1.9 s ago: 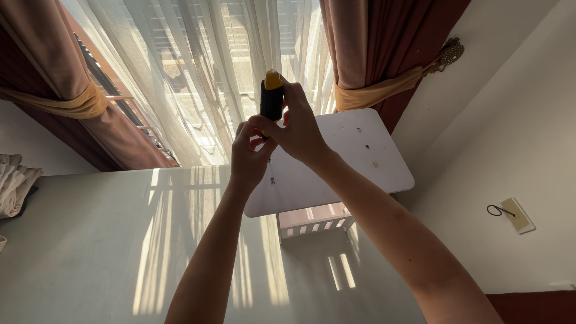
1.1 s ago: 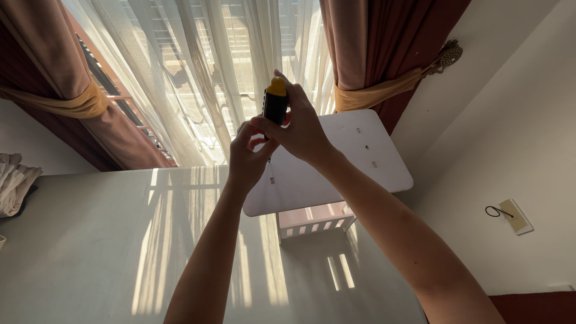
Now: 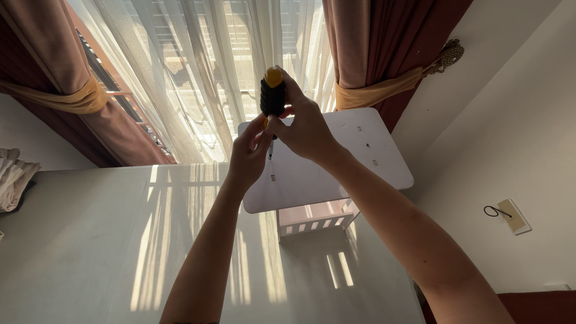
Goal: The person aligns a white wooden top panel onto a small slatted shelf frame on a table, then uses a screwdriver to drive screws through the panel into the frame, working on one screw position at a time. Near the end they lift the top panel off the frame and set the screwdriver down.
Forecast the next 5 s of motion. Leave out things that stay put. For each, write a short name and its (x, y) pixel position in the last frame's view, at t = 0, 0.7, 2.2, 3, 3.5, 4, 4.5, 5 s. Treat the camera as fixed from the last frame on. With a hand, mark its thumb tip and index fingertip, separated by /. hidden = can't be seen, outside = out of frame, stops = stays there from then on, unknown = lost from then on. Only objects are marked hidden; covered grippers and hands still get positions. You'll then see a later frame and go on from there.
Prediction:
left hand: (273, 131)/(272, 111) (283, 140)/(276, 118) (270, 132)/(272, 116) (264, 133)/(265, 115) (279, 135)/(270, 114) (270, 128)/(270, 110) (271, 124)/(272, 108) (276, 129)/(279, 115)
right hand: (271, 118)/(276, 66) (265, 121)/(277, 66) (261, 122)/(274, 72) (260, 117)/(269, 73) (250, 128)/(271, 79) (265, 113)/(274, 71) (267, 111)/(272, 74) (256, 116)/(272, 80)

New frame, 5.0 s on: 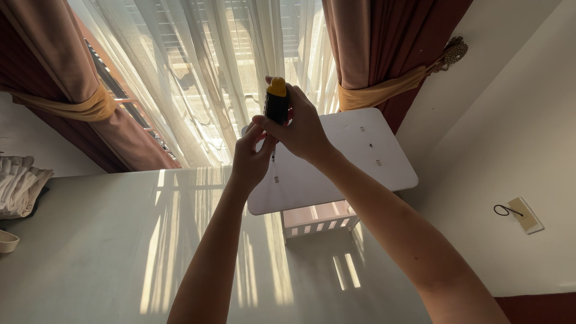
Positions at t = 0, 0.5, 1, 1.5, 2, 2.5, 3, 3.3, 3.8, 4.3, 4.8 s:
yellow and black screwdriver: (275, 115) (272, 112) (290, 119) (340, 131) (344, 135) stops
left hand: (276, 133)/(279, 119) (281, 135)/(276, 118) (278, 148)/(267, 122) (266, 162)/(278, 154) (262, 157)/(268, 151) (273, 157)/(263, 154) (275, 152)/(261, 154) (267, 158)/(262, 151) (265, 157)/(259, 151) (272, 159)/(262, 146) (270, 147)/(260, 147)
right hand: (256, 120)/(271, 84) (255, 125)/(276, 75) (290, 128)/(294, 83) (354, 128)/(361, 112) (359, 131)/(361, 122) stops

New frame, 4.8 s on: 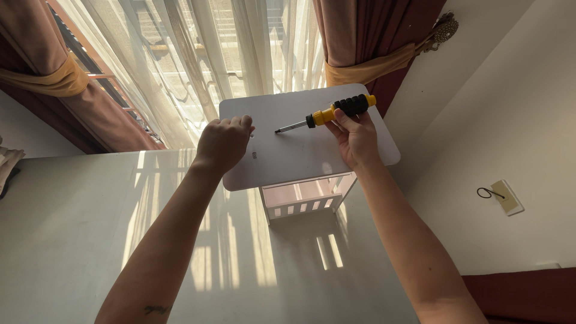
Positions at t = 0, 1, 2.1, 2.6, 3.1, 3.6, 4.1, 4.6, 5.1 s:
yellow and black screwdriver: (328, 115) (419, 186) (428, 228) (426, 219) (441, 186) (429, 130) (428, 105) (414, 84) (407, 79)
small metal screw: hidden (353, 206) (354, 251) (359, 264) stops
left hand: (252, 128)/(242, 128) (333, 199)/(324, 207) (343, 255)/(342, 254) (350, 242)/(347, 232) (358, 199)/(359, 191) (327, 178)/(330, 170) (305, 167)/(310, 158) (340, 112)/(342, 109) (354, 110)/(359, 106)
right hand: (340, 111)/(346, 99) (431, 169)/(418, 152) (430, 220)/(426, 212) (428, 210)/(424, 202) (457, 170)/(463, 136) (452, 116)/(483, 95) (448, 95)/(485, 79) (426, 70)/(471, 39) (408, 69)/(455, 28)

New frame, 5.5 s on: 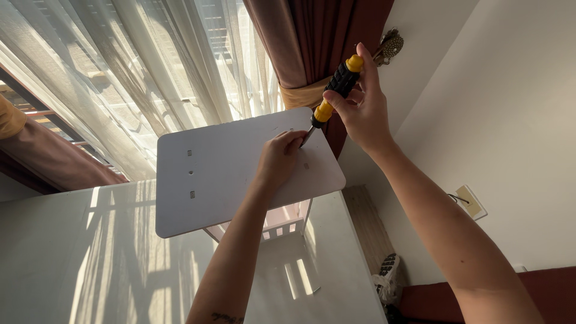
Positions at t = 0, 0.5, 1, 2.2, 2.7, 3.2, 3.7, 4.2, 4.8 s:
yellow and black screwdriver: (330, 101) (321, 101) (315, 102) (302, 104) (305, 103) (302, 100) (311, 103) (307, 101) (302, 101)
right hand: (326, 95)/(360, 46) (315, 98)/(342, 46) (307, 101)/(332, 44) (304, 96)/(298, 72) (290, 108)/(301, 80) (303, 94)/(302, 75) (294, 105)/(309, 73) (299, 99)/(301, 80) (299, 98)/(298, 82)

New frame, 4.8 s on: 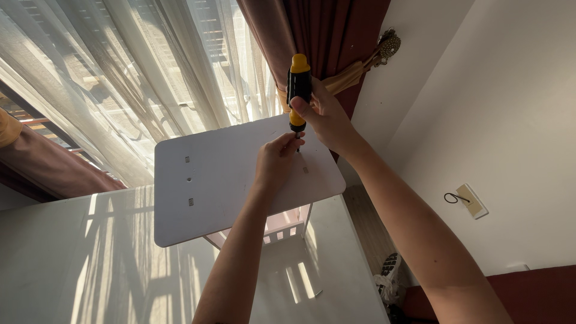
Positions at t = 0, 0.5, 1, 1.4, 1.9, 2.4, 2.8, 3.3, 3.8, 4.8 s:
right hand: (294, 101)/(293, 84) (299, 98)/(299, 74) (296, 104)/(299, 88) (290, 104)/(304, 83) (292, 96)/(302, 64) (293, 98)/(300, 66) (282, 111)/(295, 85) (288, 105)/(299, 93) (294, 100)/(311, 65) (289, 104)/(303, 86)

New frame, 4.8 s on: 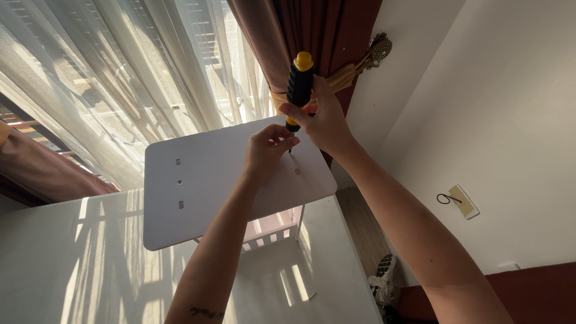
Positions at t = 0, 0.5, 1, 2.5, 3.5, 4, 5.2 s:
yellow and black screwdriver: (297, 103) (292, 103) (285, 102) (291, 101) (291, 105) (287, 105) (283, 103)
right hand: (282, 106)/(295, 89) (286, 104)/(294, 75) (287, 105)/(294, 72) (288, 101)/(306, 53) (270, 116)/(292, 66) (274, 111)/(306, 50) (273, 109)/(293, 63)

